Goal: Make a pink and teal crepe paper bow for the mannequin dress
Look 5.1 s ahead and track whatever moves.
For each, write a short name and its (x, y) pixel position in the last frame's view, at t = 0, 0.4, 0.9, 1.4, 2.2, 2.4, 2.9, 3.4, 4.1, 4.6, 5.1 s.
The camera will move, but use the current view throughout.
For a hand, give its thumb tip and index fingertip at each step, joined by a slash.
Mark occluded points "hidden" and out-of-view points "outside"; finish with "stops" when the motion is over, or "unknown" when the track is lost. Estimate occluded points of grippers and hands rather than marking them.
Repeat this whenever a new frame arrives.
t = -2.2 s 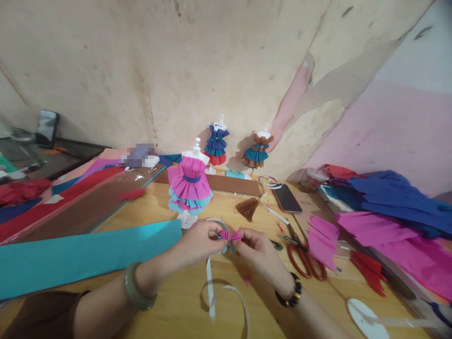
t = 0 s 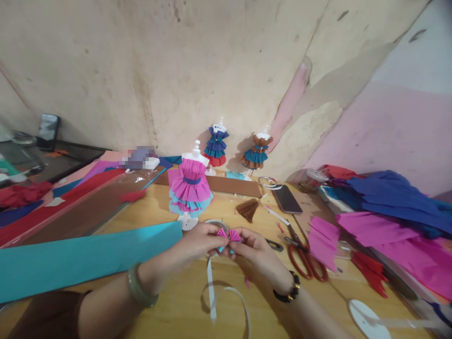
pink and teal crepe paper bow: (229, 238) (228, 236) (229, 238) (232, 234) (225, 230) (225, 233) (230, 244) (235, 261) stops
small black thread snips: (274, 245) (274, 245) (274, 245) (274, 245) (259, 239) (254, 236) (253, 243) (252, 256) stops
left hand: (230, 241)/(229, 247) (228, 245)/(228, 248) (229, 246)/(229, 247) (236, 237)/(230, 233) (227, 227)/(225, 229) (232, 229)/(228, 231) (238, 245)/(233, 249) (243, 263)/(237, 265) (242, 263)/(236, 266) (239, 265)/(236, 267) (238, 263)/(236, 265)
right hand: (228, 243)/(227, 244) (229, 239)/(231, 242) (228, 240)/(230, 228) (233, 232)/(237, 221) (265, 236)/(258, 233) (264, 251)/(254, 240) (257, 247)/(248, 243) (251, 257)/(243, 259) (248, 258)/(243, 266) (249, 259)/(243, 265) (251, 258)/(244, 257)

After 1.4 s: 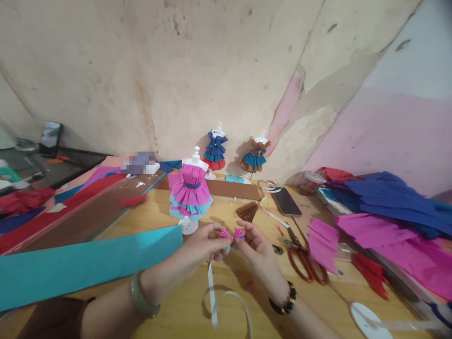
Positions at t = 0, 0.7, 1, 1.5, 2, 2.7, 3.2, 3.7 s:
pink and teal crepe paper bow: (232, 237) (225, 233) (225, 237) (230, 247) (236, 264) stops
small black thread snips: (278, 250) (259, 243) (254, 239) (253, 246) (253, 259) stops
left hand: (236, 241)/(231, 237) (227, 230)/(225, 233) (231, 233)/(228, 235) (238, 248)/(233, 252) (244, 266)/(238, 268) (243, 267)/(237, 269) (240, 268)/(236, 271) (239, 266)/(237, 269)
right hand: (233, 236)/(237, 225) (265, 239)/(259, 236) (264, 254)/(255, 244) (257, 250)/(249, 247) (251, 261)/(244, 262) (248, 261)/(243, 269) (249, 262)/(243, 269) (251, 262)/(245, 260)

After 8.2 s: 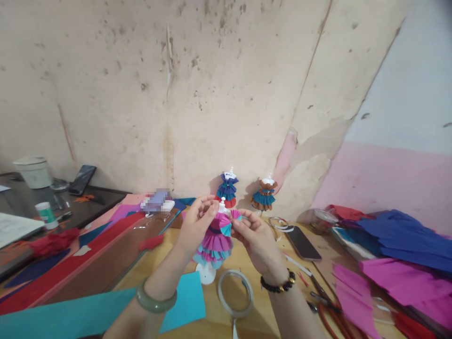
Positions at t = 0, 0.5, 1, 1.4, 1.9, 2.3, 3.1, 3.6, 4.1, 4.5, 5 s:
left hand: (220, 202)/(216, 198) (223, 206)/(218, 199) (220, 206)/(217, 200) (223, 213)/(219, 201) (224, 215)/(220, 203) (225, 214)/(220, 203) (223, 214)/(221, 202) (228, 222)/(222, 199) (225, 222)/(221, 199) (225, 220)/(220, 198) (217, 206)/(219, 200)
right hand: (234, 220)/(235, 213) (234, 216)/(238, 211) (235, 216)/(240, 208) (230, 213)/(233, 207) (228, 214)/(232, 205) (226, 214)/(231, 205) (225, 216)/(225, 215) (225, 216)/(227, 215) (223, 217)/(224, 213) (229, 210)/(226, 217) (226, 215)/(223, 208)

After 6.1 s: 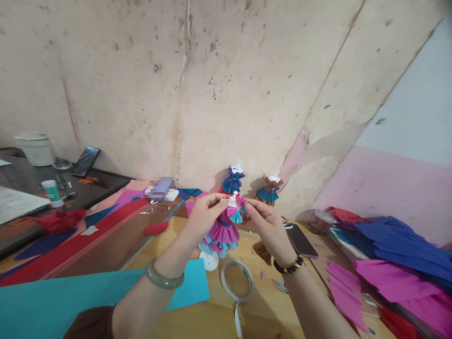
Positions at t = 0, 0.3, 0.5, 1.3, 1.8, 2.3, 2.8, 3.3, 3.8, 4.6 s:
left hand: (233, 201)/(233, 201) (232, 200)/(233, 200) (231, 200)/(233, 201) (232, 200)/(234, 200) (239, 210)/(236, 200) (237, 210)/(235, 201) (236, 207)/(235, 199) (227, 197)/(231, 193) (230, 196)/(231, 196) (231, 196)/(232, 194)
right hand: (244, 204)/(237, 203) (240, 207)/(234, 202) (237, 207)/(234, 202) (237, 208)/(234, 202) (237, 206)/(235, 197) (239, 208)/(234, 195) (241, 207)/(234, 197) (262, 213)/(250, 208) (287, 262)/(288, 270) (270, 254)/(270, 261)

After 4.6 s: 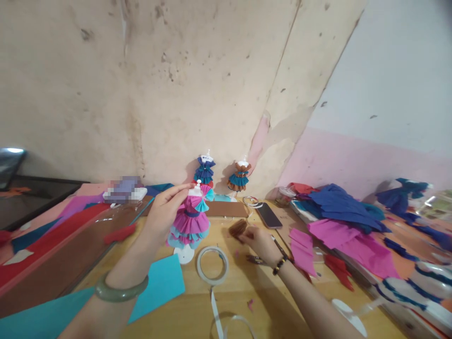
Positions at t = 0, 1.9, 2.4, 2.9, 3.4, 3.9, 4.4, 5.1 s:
left hand: (192, 189)/(195, 186) (194, 188)/(197, 189) (201, 200)/(198, 189) stops

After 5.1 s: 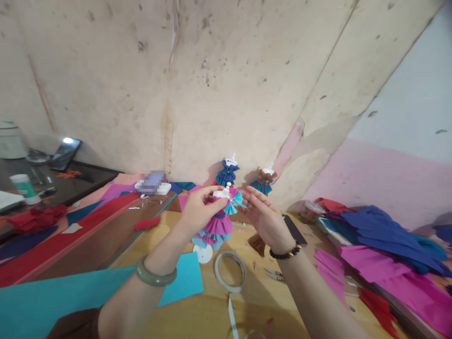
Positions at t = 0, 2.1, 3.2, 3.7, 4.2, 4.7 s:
left hand: (229, 199)/(227, 189) (229, 197)/(223, 187) (232, 199)/(229, 190) (231, 200)/(228, 190) (236, 202)/(229, 192) (238, 204)/(230, 195)
right hand: (251, 195)/(246, 190) (225, 216)/(226, 212) (237, 199)/(235, 202) (236, 200)/(239, 198) stops

